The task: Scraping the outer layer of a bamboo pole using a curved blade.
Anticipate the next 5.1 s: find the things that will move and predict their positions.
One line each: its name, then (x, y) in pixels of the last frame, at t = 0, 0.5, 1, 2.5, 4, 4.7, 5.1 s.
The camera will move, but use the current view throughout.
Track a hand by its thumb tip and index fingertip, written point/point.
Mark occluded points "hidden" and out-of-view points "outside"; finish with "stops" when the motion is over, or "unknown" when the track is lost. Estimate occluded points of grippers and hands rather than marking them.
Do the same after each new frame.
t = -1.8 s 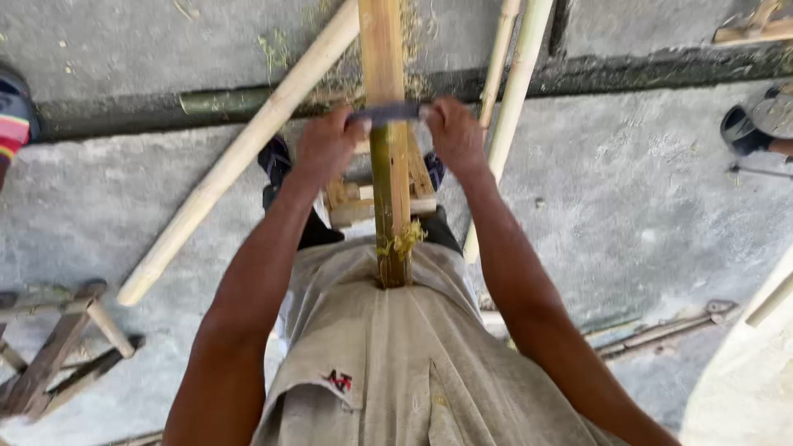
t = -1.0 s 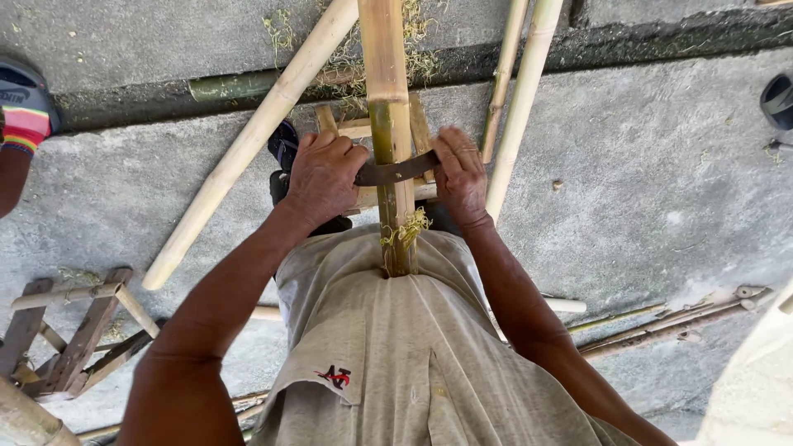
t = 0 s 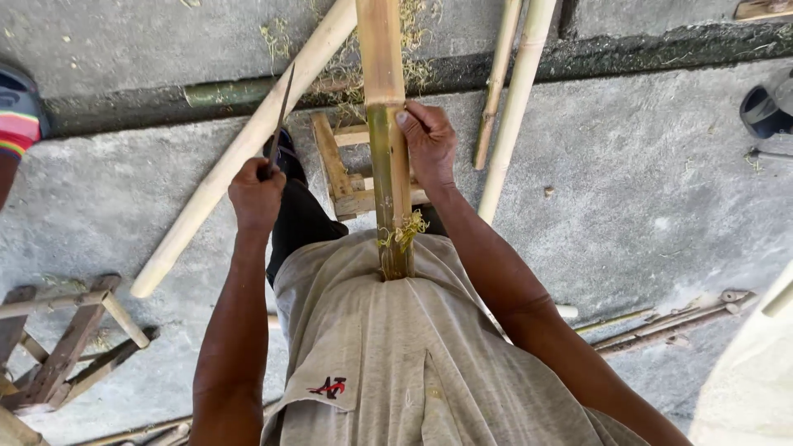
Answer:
curved metal blade: (281, 120) (297, 139) (305, 144) (368, 100) (315, 85) (311, 91) (314, 108)
partly scraped green bamboo pole: (388, 136) (388, 141) (388, 141) (384, 151) (373, 133) (376, 119) (374, 131)
left hand: (278, 171)/(269, 163) (299, 183)/(295, 181) (304, 184)/(299, 181) (374, 146)/(363, 141) (305, 129)/(316, 143) (305, 135)/(307, 143) (306, 152)/(309, 161)
right hand: (401, 117)/(404, 107) (411, 127)/(413, 135) (426, 47)/(423, 58) (398, 205)/(393, 210) (373, 210)/(380, 178) (387, 218)/(379, 202) (386, 226)/(379, 214)

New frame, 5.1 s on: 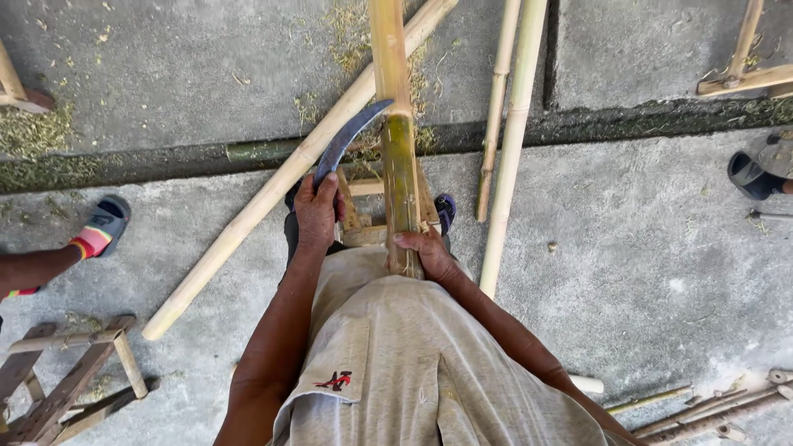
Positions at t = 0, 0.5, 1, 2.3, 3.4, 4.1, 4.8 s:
curved metal blade: (342, 138) (364, 108) (392, 110) (393, 189) (391, 121) (392, 127) (398, 220)
partly scraped green bamboo pole: (398, 139) (403, 165) stops
left hand: (332, 174)/(333, 183) (331, 135)/(335, 149) (371, 118)/(363, 125) (374, 199)/(361, 201) (373, 130)/(360, 138) (373, 136)/(359, 143) (379, 230)/(365, 232)
right hand: (400, 238)/(392, 232) (445, 165)/(439, 173) (417, 107)/(423, 111) (420, 187)/(432, 188) (416, 119)/(425, 124) (417, 126)/(424, 132) (423, 221)/(428, 221)

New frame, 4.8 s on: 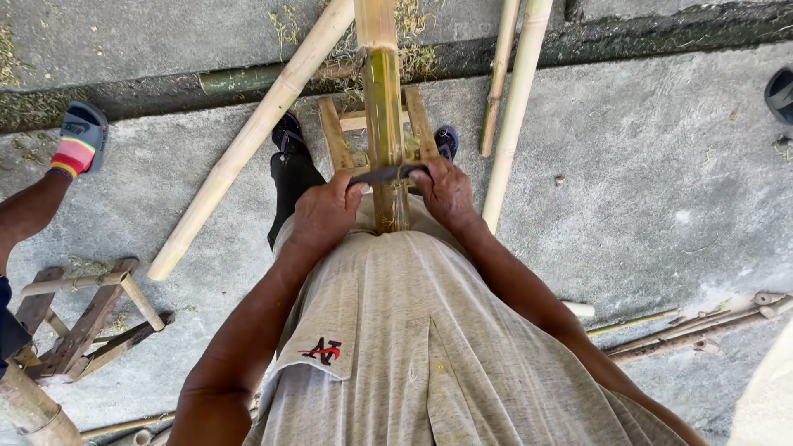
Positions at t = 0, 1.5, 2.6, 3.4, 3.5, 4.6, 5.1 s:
curved metal blade: (385, 175) (383, 120) (387, 89) (379, 120) (379, 97) (392, 69) (394, 99)
left hand: (364, 187)/(349, 189) (363, 129)/(348, 137) (363, 99)/(349, 100) (358, 133)/(343, 139) (359, 112)/(344, 120) (373, 85)/(358, 95) (375, 107)/(359, 113)
right hand: (413, 174)/(420, 174) (414, 119)/(421, 118) (414, 90)/(419, 95) (405, 112)/(412, 114) (406, 90)/(411, 94) (417, 69)/(419, 75) (420, 92)/(424, 95)

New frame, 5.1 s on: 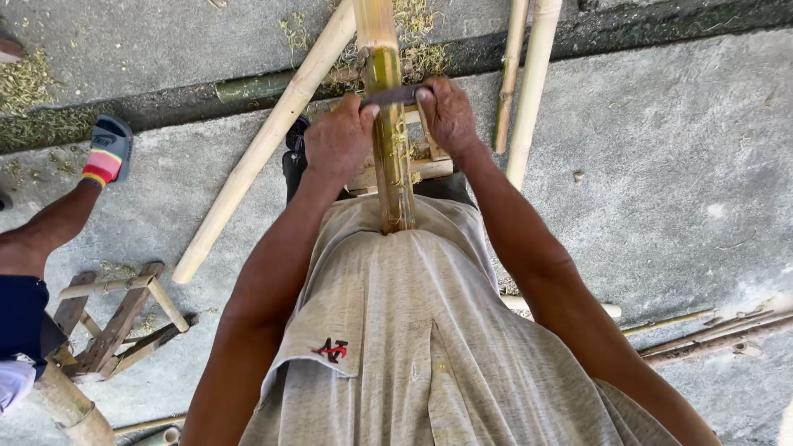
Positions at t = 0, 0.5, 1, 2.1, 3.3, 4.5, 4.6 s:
curved metal blade: (393, 95) (393, 112) (396, 111) (386, 50) (399, 166) (389, 98) (392, 101)
partly scraped green bamboo pole: (388, 116) (388, 116) (388, 116) (388, 116) (388, 116) (384, 88) (382, 86)
left hand: (373, 105)/(358, 112) (373, 124)/(358, 135) (376, 120)/(356, 129) (363, 60)/(349, 69) (379, 171)/(365, 168) (358, 120)/(348, 127) (359, 122)/(348, 126)
right hand: (420, 87)/(426, 90) (421, 114)/(425, 120) (423, 113)/(429, 116) (411, 45)/(421, 59) (429, 158)/(434, 160) (380, 173)/(389, 165) (378, 181)/(398, 168)

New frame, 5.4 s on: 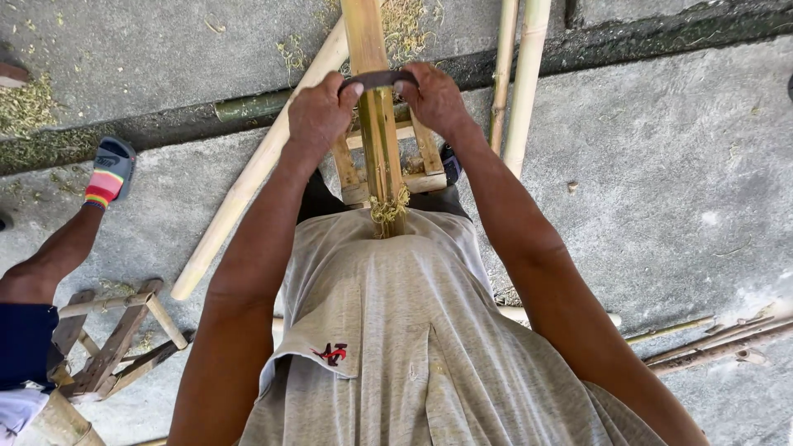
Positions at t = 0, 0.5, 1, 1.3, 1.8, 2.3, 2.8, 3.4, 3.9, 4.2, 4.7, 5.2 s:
curved metal blade: (375, 78) (370, 68) (380, 132) (384, 191) (368, 74) (368, 70) (378, 152) (369, 73) (371, 105) (377, 151) (377, 122) (376, 130)
left hand: (360, 87)/(345, 100) (353, 76)/(341, 86) (362, 144)/(350, 151) (367, 198)/(356, 202) (350, 82)/(336, 94) (352, 83)/(341, 90) (362, 164)/(351, 172) (354, 82)/(341, 90) (358, 115)/(347, 124) (358, 162)/(348, 166) (357, 127)/(352, 129) (355, 140)/(351, 150)
right hand: (394, 84)/(401, 80) (393, 69)/(404, 65) (403, 132)/(415, 128) (411, 188)/(420, 179) (390, 75)/(404, 73) (389, 69)/(406, 59) (404, 153)/(418, 148) (394, 74)/(407, 64) (395, 106)/(410, 93) (402, 153)/(415, 145) (402, 116)/(418, 109) (400, 129)/(413, 116)

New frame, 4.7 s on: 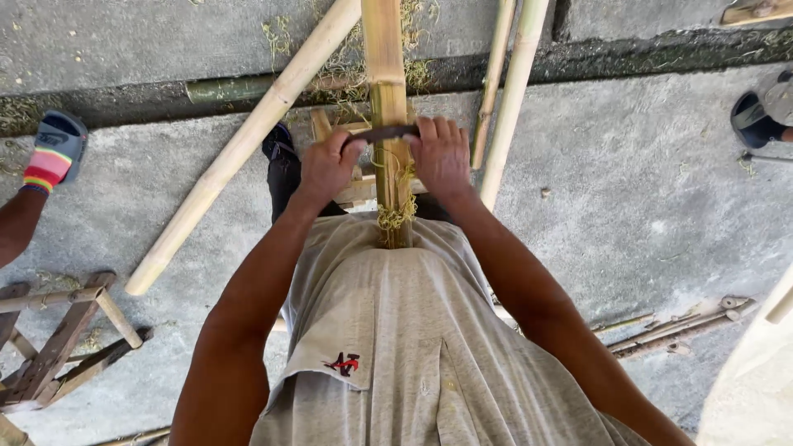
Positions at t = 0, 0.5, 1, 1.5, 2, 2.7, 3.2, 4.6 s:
curved metal blade: (382, 133) (380, 140) (378, 90) (384, 112) (387, 106) (388, 83) (383, 127) (386, 168)
left hand: (361, 137)/(354, 137) (358, 150)/(352, 159) (360, 100)/(345, 106) (370, 123)/(351, 132) (371, 112)/(356, 118) (370, 94)/(353, 101) (364, 140)/(353, 146) (363, 179)/(352, 184)
right hand: (407, 129)/(423, 121) (405, 142)/(418, 129) (404, 94)/(411, 79) (408, 107)/(414, 104) (413, 107)/(420, 102) (416, 87)/(424, 79) (411, 128)/(419, 119) (413, 163)/(416, 160)

